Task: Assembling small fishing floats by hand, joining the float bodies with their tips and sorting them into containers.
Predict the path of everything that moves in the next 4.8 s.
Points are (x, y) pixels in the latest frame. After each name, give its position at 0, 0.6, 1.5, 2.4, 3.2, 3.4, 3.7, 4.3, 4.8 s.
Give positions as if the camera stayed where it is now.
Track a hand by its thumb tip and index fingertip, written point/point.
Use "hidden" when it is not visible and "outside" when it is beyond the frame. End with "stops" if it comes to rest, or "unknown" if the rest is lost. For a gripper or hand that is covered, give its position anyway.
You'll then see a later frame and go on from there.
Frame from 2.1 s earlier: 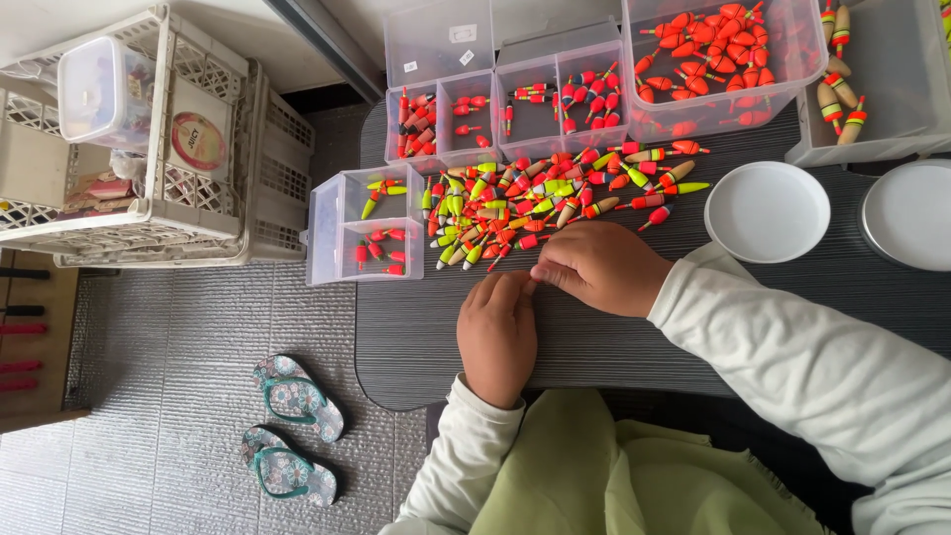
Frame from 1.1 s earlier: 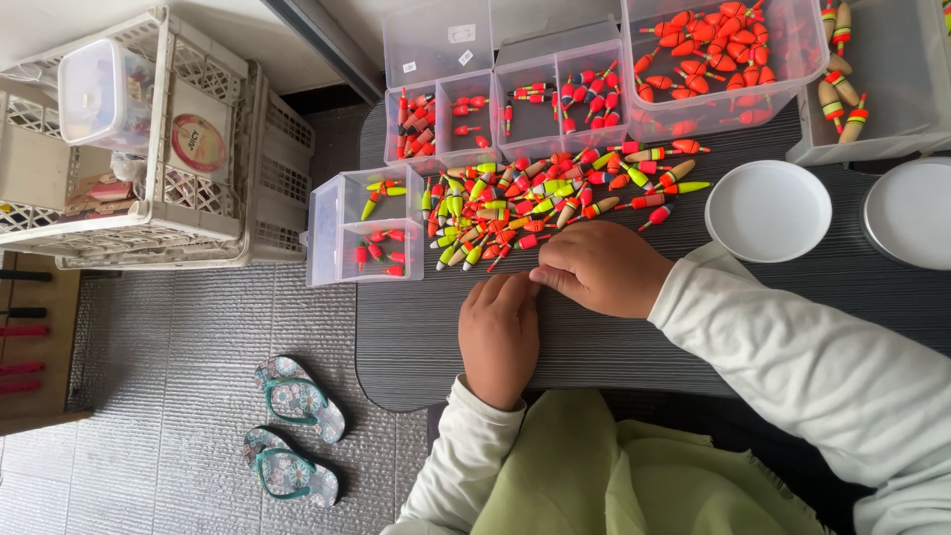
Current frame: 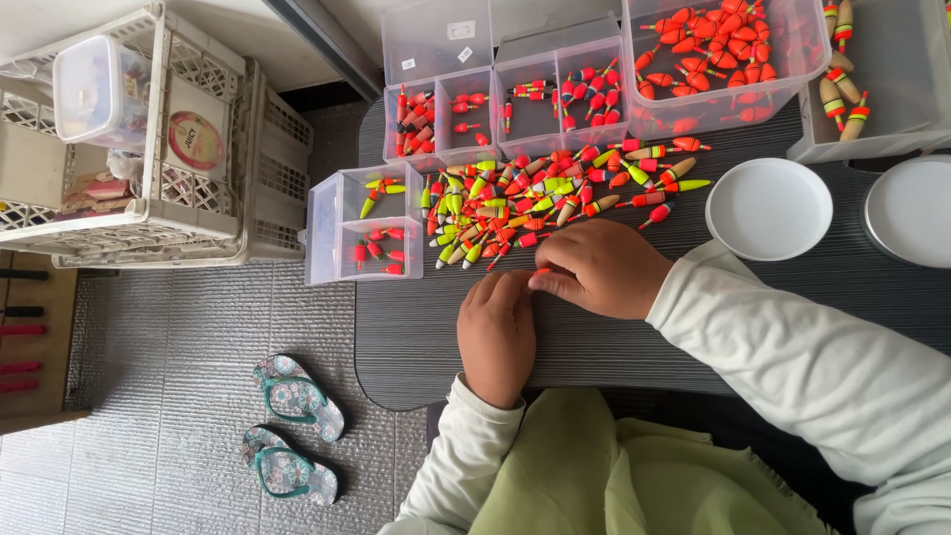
small orange float: (542, 273) (542, 273) (541, 273) hidden (618, 180) stops
tan float with striped orange tip: (602, 204) (602, 204) (602, 204) (579, 238) (538, 266) (534, 263) stops
right hand: (533, 280)/(545, 268) (535, 274)/(550, 275) (535, 271)/(548, 270) (586, 247)/(578, 232) (539, 278)/(530, 261) (543, 264)/(529, 254) (546, 256)/(530, 253) (545, 258)/(531, 258) (536, 253)/(538, 267)

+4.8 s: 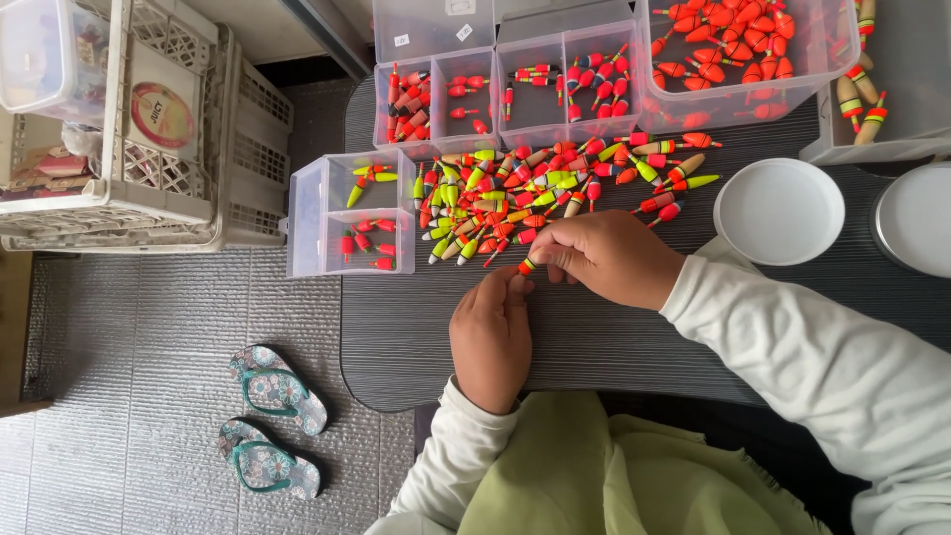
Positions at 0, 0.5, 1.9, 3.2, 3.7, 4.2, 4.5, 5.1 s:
right hand: (538, 251)/(540, 265) (538, 250)/(550, 268) (532, 266)/(539, 257) stops

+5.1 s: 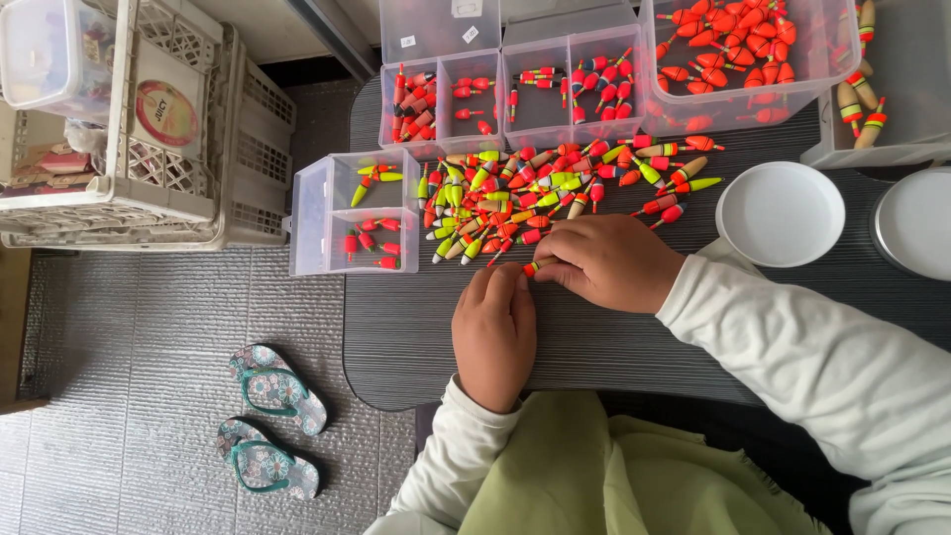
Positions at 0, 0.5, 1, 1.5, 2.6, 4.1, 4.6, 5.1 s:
tan float with striped orange tip: (538, 266) (543, 266) (549, 276) (858, 51) (875, 73) stops
red and dark blue float: (670, 214) (670, 214) (670, 214) (670, 214) (657, 224) (534, 269) stops
left hand: (517, 279)/(522, 275) (518, 281)/(523, 274) (521, 283)/(531, 286) (538, 282)/(524, 256) (543, 285)/(535, 265) (515, 284)/(519, 280) stops
right hand: (538, 270)/(541, 256) (542, 274)/(540, 256) (550, 277)/(560, 273) (819, 83)/(864, 67) (656, 237)/(669, 230) (535, 277)/(533, 259) stops

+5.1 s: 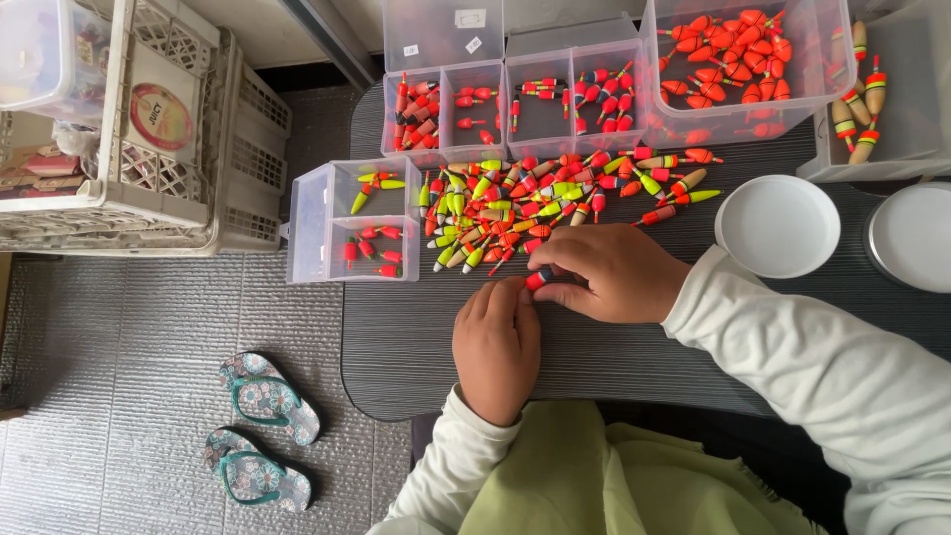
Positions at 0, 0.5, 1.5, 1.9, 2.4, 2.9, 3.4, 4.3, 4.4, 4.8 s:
red and dark blue float: (539, 278) (543, 280) (541, 279) (540, 281) (541, 279) (536, 280) (543, 238) (619, 202) stops
tan float with striped orange tip: (580, 215) (580, 215) (580, 215) (580, 215) (580, 215) (580, 215) (569, 233) (550, 266) (535, 281) (533, 273)
left hand: (520, 293)/(526, 288) (523, 294)/(527, 290) (521, 293)/(525, 289) (522, 293)/(527, 287) (523, 295)/(527, 290) (517, 293)/(522, 289) (518, 291)/(507, 265) (528, 292)/(512, 260) (521, 294)/(517, 271) (511, 293)/(515, 289)
right hand: (540, 288)/(532, 267) (540, 291)/(542, 271) (543, 291)/(538, 269) (540, 285)/(541, 271) (541, 288)/(542, 272) (541, 288)/(546, 274) (558, 244)/(557, 220) (557, 271)/(552, 263) (547, 285)/(540, 273) (540, 278)/(535, 265)

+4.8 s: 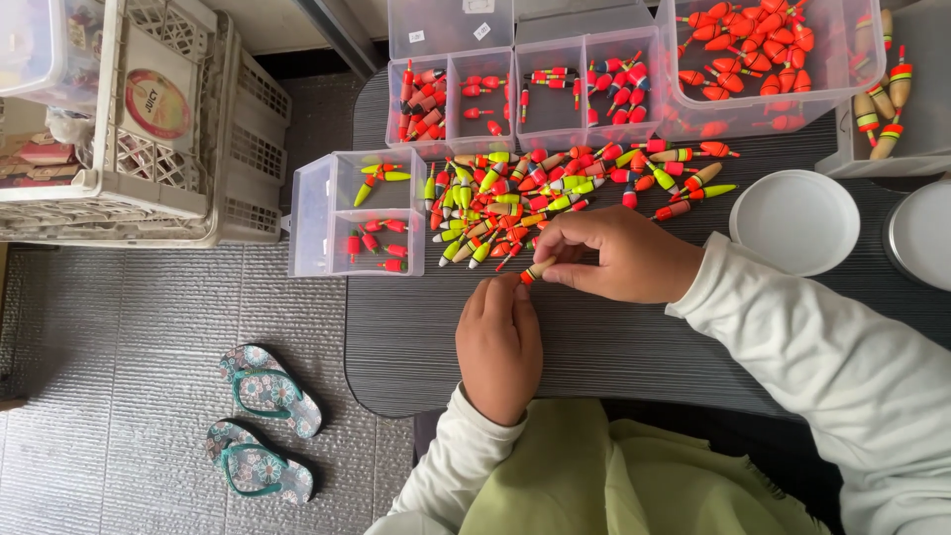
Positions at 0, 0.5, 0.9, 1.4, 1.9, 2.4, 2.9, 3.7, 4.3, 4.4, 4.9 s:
right hand: (547, 274)/(541, 260) (542, 260)/(559, 275) (535, 277)/(538, 264) (537, 261)/(559, 281) (535, 279)/(543, 270) (536, 274)/(548, 271) (535, 267)/(553, 280) (535, 257)/(558, 279) (536, 276)/(541, 265) (536, 274)/(543, 269) (536, 284)/(540, 266)

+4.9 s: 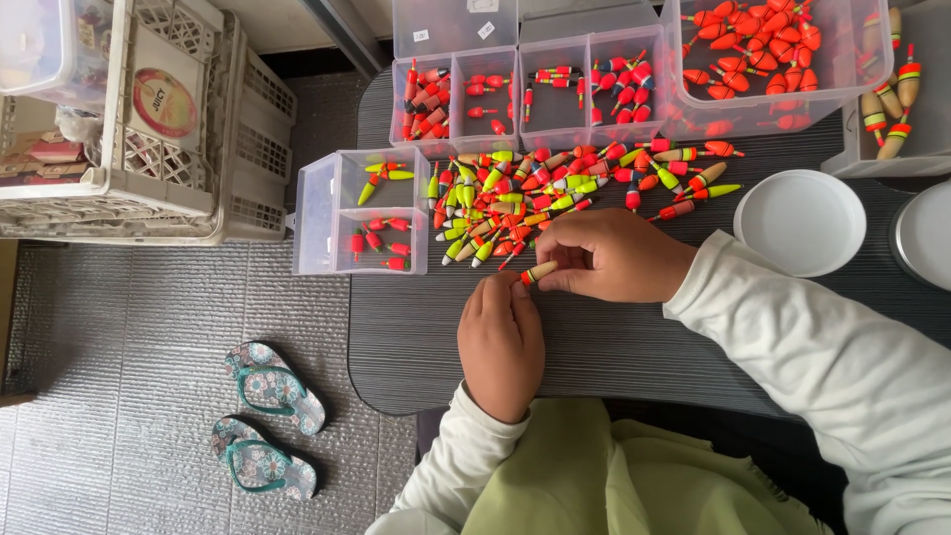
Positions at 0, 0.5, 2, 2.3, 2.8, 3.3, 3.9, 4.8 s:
tan float with striped orange tip: (539, 272) (534, 271) (539, 280) (540, 279) (625, 209) (742, 169) (897, 116) (897, 116)
slim red and brown float: (676, 210) (676, 210) (676, 210) (676, 210) (676, 210) (676, 210) (668, 222) (596, 226)
left hand: (513, 287)/(520, 285) (517, 289)/(522, 287) (522, 288)/(529, 290) (523, 288)/(530, 291) (533, 287)/(531, 284) (541, 287)/(540, 290) (584, 290)/(581, 277) (570, 234)/(581, 237)
right hand: (538, 283)/(542, 265) (543, 277)/(533, 262) (537, 263)/(567, 280) (541, 269)/(552, 270) (638, 209)/(650, 210) unknown

